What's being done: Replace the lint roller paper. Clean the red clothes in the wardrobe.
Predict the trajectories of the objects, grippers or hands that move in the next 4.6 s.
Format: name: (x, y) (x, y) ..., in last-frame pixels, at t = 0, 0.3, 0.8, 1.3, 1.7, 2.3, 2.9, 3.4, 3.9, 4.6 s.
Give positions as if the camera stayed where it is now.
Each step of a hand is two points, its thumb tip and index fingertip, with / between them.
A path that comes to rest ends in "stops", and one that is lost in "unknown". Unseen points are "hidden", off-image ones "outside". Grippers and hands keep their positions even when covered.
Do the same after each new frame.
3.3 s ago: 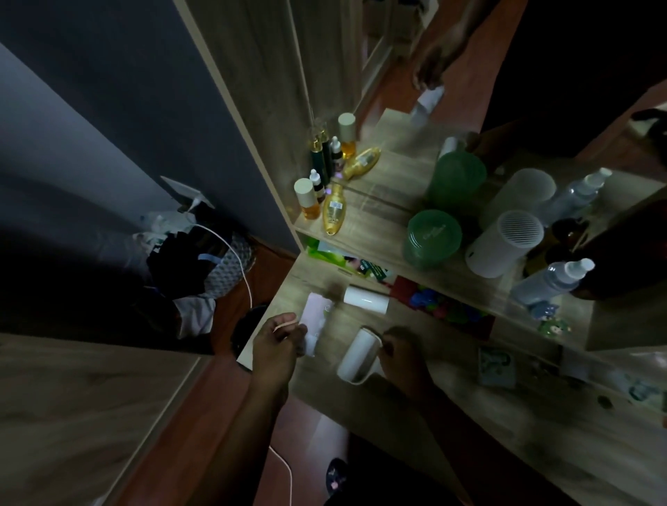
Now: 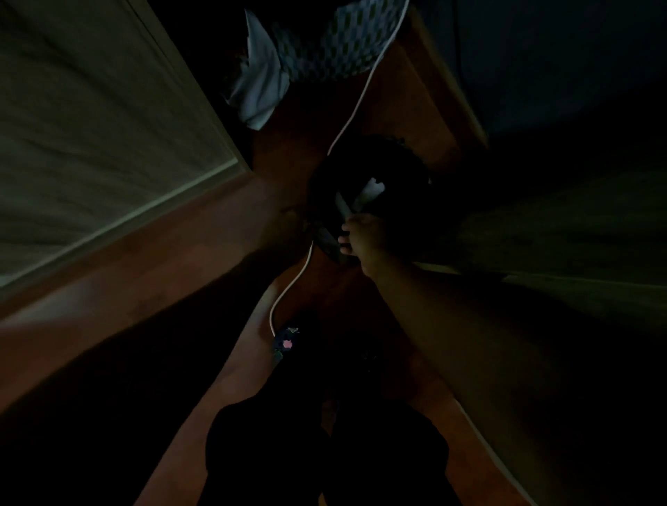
rolled white lint sheet: (344, 207) (357, 214) (385, 230) (385, 230) (385, 230) (385, 230) hidden hidden hidden hidden
left hand: (314, 219)/(309, 206) (337, 185)/(324, 164) unknown
right hand: (352, 227)/(347, 225) (379, 182)/(367, 179) unknown

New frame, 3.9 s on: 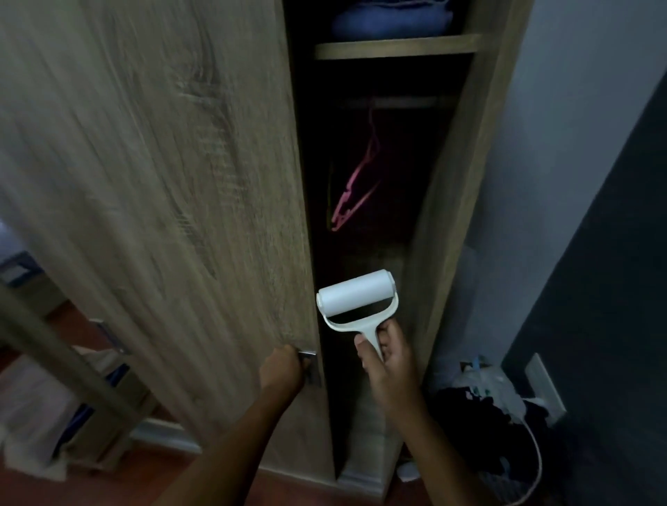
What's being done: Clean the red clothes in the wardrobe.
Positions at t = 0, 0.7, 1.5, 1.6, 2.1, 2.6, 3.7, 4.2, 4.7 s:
white lint roller: (359, 303) (257, 278) (201, 278) (199, 276) (259, 278) (283, 255) (234, 238) (213, 310) (270, 190)
wooden sliding wardrobe door: (188, 230) (53, 227) outside outside outside stops
plain red long-sleeved top: hidden (260, 258) (260, 258) (260, 258) (260, 258) (258, 272) (209, 279) (209, 264) (209, 270)
left hand: (306, 357)/(294, 360) (198, 345)/(197, 349) (143, 338)/(145, 344) (144, 333)/(144, 341) (170, 284)/(173, 291) (226, 269)/(229, 271) (155, 284)/(160, 288) (121, 277)/(131, 278) (113, 278)/(123, 282)
right hand: (358, 337)/(360, 330) (239, 303)/(242, 300) (168, 297)/(176, 296) (167, 295)/(174, 294) (233, 293)/(229, 302) (275, 266)/(265, 266) (240, 247)/(234, 260) (225, 310)/(225, 325) (270, 218)/(273, 215)

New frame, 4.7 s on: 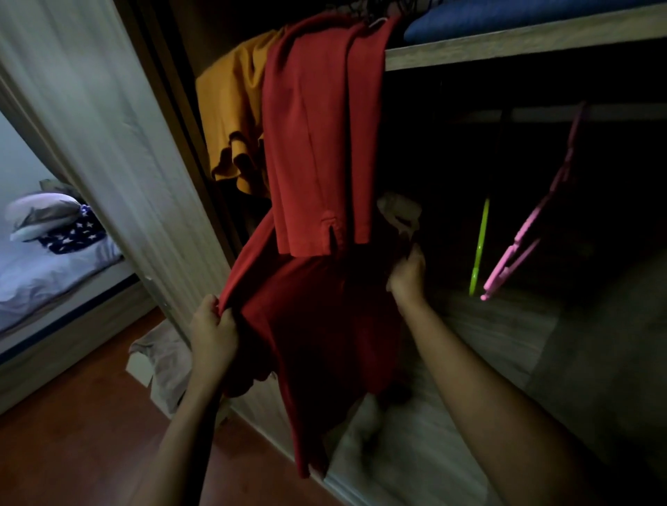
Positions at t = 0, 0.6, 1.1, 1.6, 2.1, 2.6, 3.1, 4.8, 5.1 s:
white lint roller: (400, 215) (379, 254) (313, 347) (290, 324) (309, 274) (304, 384) (302, 300) (358, 261) (323, 321)
plain red long-sleeved top: (318, 313) (309, 311) (310, 306) (315, 298) (295, 314) (302, 311) (295, 329) (301, 315) (294, 312)
left hand: (226, 305)/(234, 312) (220, 301)/(230, 308) (220, 302)/(231, 308) (219, 306)/(226, 307) (214, 302)/(223, 302) (208, 303)/(218, 302) (212, 303)/(223, 302) stops
right hand: (395, 253)/(399, 247) (376, 296)/(368, 299) (321, 362)/(314, 371) (303, 345)/(295, 343) (321, 298)/(316, 301) (311, 391)/(311, 388) (315, 323)/(309, 321) (357, 301)/(357, 305) (332, 333)/(332, 343)

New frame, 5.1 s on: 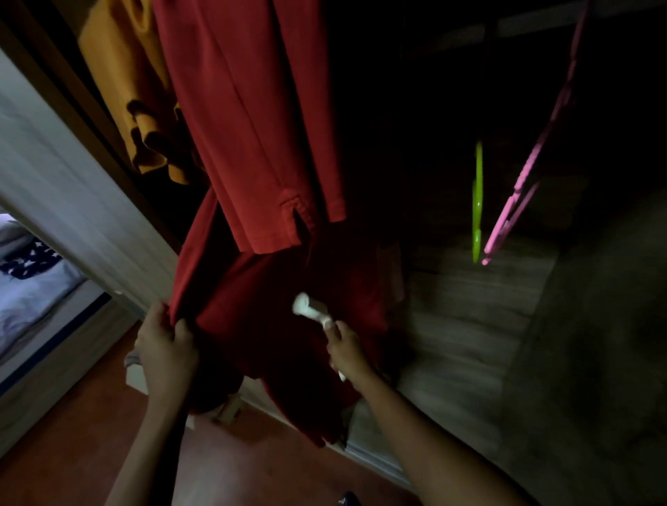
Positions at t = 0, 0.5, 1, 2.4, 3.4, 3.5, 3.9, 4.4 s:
white lint roller: (313, 311) (351, 271) (301, 315) (291, 331) (288, 284) (296, 314) (320, 389) outside
plain red long-sleeved top: (276, 313) (275, 313) (276, 292) (292, 294) (296, 342) (295, 354) (299, 326) (329, 334)
left hand: (178, 316)/(189, 317) (178, 321)/(191, 314) (187, 323)/(198, 314) (207, 335)/(218, 331) (267, 327)/(276, 330) (270, 332)/(278, 338) (281, 351)/(290, 362) (420, 470)/(424, 459)
right hand: (324, 322)/(327, 331) (358, 290)/(352, 307) (312, 331)/(314, 329) (309, 344)/(308, 363) (327, 306)/(318, 314) (329, 331)/(323, 344) (355, 410)/(345, 417) outside

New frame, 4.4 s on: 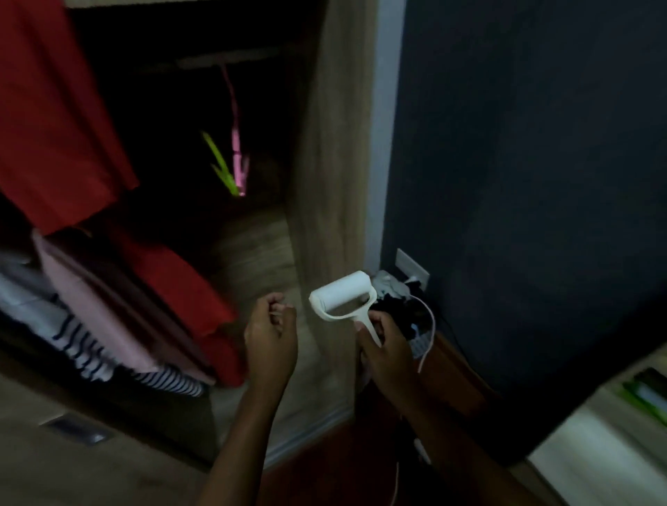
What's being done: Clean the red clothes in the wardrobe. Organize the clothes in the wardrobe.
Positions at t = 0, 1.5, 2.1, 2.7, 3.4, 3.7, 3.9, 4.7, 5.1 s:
white lint roller: (345, 298) outside outside hidden hidden hidden hidden hidden hidden
left hand: (287, 308)/(286, 301) outside outside (399, 207)/(377, 167) outside outside outside outside outside
right hand: (357, 324)/(360, 317) outside outside (431, 189)/(424, 163) outside outside outside outside outside

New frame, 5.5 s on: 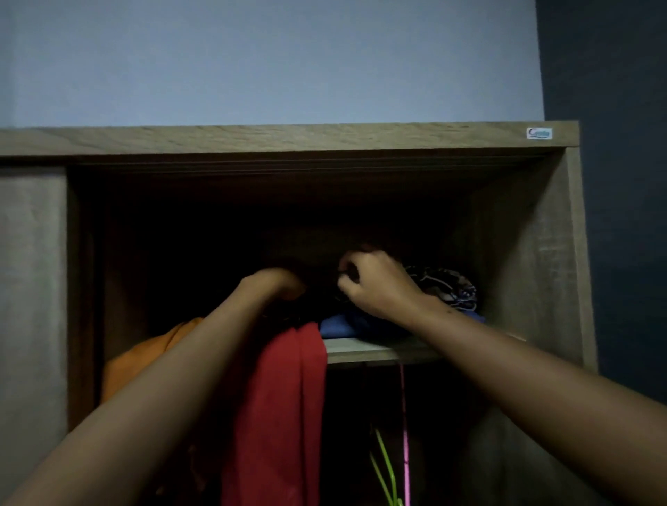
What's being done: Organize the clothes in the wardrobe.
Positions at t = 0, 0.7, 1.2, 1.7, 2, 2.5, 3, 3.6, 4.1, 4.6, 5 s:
red polo shirt with white trim: (279, 412) (271, 411) (286, 417) (292, 403) (311, 416) (323, 457) outside outside outside outside outside
left hand: (303, 293)/(295, 291) (285, 294)/(283, 286) (251, 340)/(250, 339) (211, 363)/(235, 310) (198, 358)/(229, 330) (245, 342)/(254, 313) (262, 309)/(272, 304) (268, 419)/(272, 398) (257, 431)/(276, 435) outside (259, 492)/outside
right hand: (338, 275)/(341, 270) (298, 256)/(310, 269) (286, 313)/(286, 314) (315, 311)/(300, 304) (345, 306)/(325, 309) (375, 298)/(350, 300) (321, 346)/(306, 362) (319, 357)/(297, 352) outside/(289, 408) (360, 504)/(339, 492) (342, 472)/(356, 479)

